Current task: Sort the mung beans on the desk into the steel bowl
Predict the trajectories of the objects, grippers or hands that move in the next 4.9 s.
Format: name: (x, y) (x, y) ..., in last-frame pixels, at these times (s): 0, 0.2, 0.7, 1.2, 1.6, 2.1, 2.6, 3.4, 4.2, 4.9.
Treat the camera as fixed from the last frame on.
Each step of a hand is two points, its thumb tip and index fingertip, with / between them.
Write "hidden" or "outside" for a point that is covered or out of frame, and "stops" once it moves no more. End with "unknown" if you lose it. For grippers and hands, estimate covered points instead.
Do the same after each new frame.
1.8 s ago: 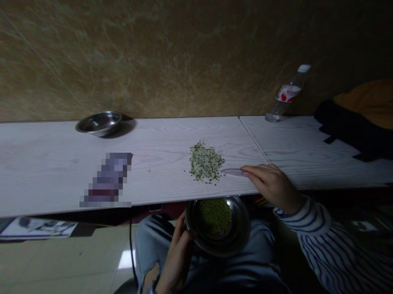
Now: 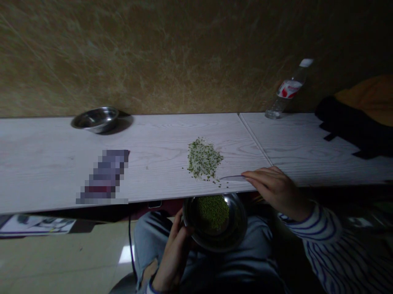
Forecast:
clear plastic protractor: (233, 178) (230, 178) (228, 179) (224, 178) (218, 177) (228, 176) (225, 171) (220, 175) (223, 183) (217, 189)
right hand: (249, 178)/(241, 177) (246, 178)/(238, 176) (242, 179)/(235, 177) (237, 179)/(229, 175) (231, 178)/(223, 175) (242, 177)/(234, 174) (236, 171)/(228, 168) (232, 173)/(224, 171) (237, 179)/(228, 178) (230, 191)/(221, 185)

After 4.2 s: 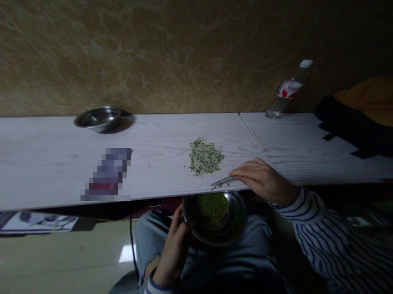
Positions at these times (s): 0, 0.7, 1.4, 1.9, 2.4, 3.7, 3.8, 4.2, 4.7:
steel bowl of mung beans: (214, 217) (214, 220) (211, 228) (204, 222) (199, 222) (197, 220) stops
clear plastic protractor: (225, 180) (219, 186) (237, 179) (233, 175) (174, 156) (172, 169) (172, 166) (171, 170) (170, 171)
left hand: (192, 220)/(188, 201) (192, 224)/(187, 202) (186, 230)/(180, 212) (180, 226)/(176, 209) (175, 227)/(173, 208) (175, 225)/(172, 206) stops
right hand: (238, 177)/(229, 176) (231, 189)/(223, 182) (251, 182)/(244, 175) (241, 180)/(239, 173) (186, 156)/(181, 155) (181, 165)/(177, 164) (182, 163)/(177, 161) (181, 167)/(177, 165) (181, 168)/(176, 166)

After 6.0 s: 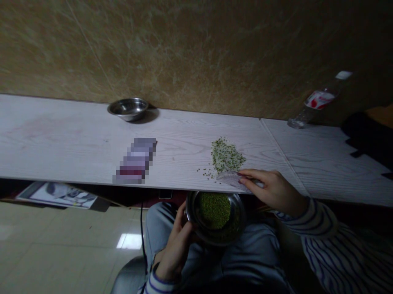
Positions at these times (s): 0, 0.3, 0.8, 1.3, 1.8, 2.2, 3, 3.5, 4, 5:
clear plastic protractor: (231, 179) (234, 181) (230, 173) (224, 176) (223, 172) (221, 173) (226, 169) (222, 172) (227, 169) (228, 168)
right hand: (243, 178)/(235, 174) (246, 180)/(237, 175) (240, 174)/(233, 170) (236, 176)/(229, 170) (234, 173)/(228, 168) (233, 173)/(226, 168) (235, 171)/(230, 165) (230, 172)/(224, 167) (233, 170)/(228, 164) (233, 167)/(228, 162)

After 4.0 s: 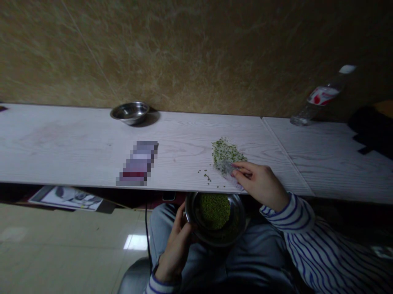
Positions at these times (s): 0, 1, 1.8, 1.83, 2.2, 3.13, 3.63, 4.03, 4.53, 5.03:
steel bowl of mung beans: (215, 217) (215, 218) (211, 217) (211, 216) (207, 216) (212, 217) (214, 217) (217, 217) (217, 225) (222, 227)
clear plastic protractor: (228, 170) (229, 169) (220, 168) (221, 168) (197, 154) (203, 181) (208, 176) (213, 180) (238, 172) (266, 168)
left hand: (195, 219)/(188, 200) (195, 219)/(188, 200) (191, 222)/(184, 200) (191, 221)/(184, 199) (186, 221)/(180, 200) (191, 221)/(185, 198) (192, 221)/(187, 199) (195, 221)/(190, 198) (195, 231)/(188, 209) (198, 227)/(192, 207)
right hand: (234, 171)/(229, 165) (234, 168)/(229, 163) (229, 167)/(223, 162) (229, 167)/(223, 163) (203, 150)/(197, 148) (206, 174)/(199, 174) (214, 173)/(207, 170) (220, 176)/(211, 172) (244, 170)/(236, 164) (274, 167)/(268, 163)

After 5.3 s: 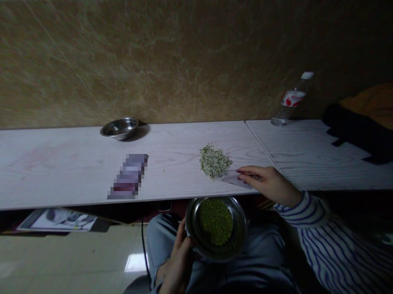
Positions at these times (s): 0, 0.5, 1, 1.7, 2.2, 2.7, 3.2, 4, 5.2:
steel bowl of mung beans: (216, 228) (216, 224) (219, 218) (216, 216) (216, 215) (217, 215) (218, 215) (218, 214) (221, 215)
clear plastic protractor: (233, 178) (217, 171) (216, 161) (230, 152) (225, 160) (226, 163) (235, 167) (235, 176) (238, 185)
pile of mung beans and rice: (214, 162) (213, 157) (211, 153) (213, 154) (212, 155) (212, 157) stops
left hand: (195, 233)/(188, 214) (193, 224)/(188, 208) (197, 216)/(192, 203) (194, 214)/(187, 201) (195, 213)/(188, 202) (196, 214)/(190, 201) (196, 214)/(190, 200) (196, 214)/(191, 200) (201, 216)/(196, 201)
right hand: (240, 176)/(234, 172) (224, 168)/(218, 166) (223, 159)/(216, 158) (237, 151)/(232, 149) (235, 159)/(229, 158) (237, 162)/(232, 160) (245, 167)/(238, 165) (244, 175)/(237, 173) (250, 187)/(244, 183)

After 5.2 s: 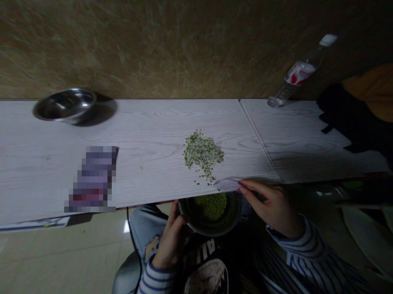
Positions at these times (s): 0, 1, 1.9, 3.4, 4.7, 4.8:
clear plastic protractor: (230, 185) (233, 180) (230, 180) (226, 178) (225, 178) (222, 178)
right hand: (243, 188)/(237, 183) (245, 184)/(239, 177) (242, 184)/(236, 178) (237, 179)/(231, 173) (236, 179)/(230, 173) (234, 180)/(227, 173)

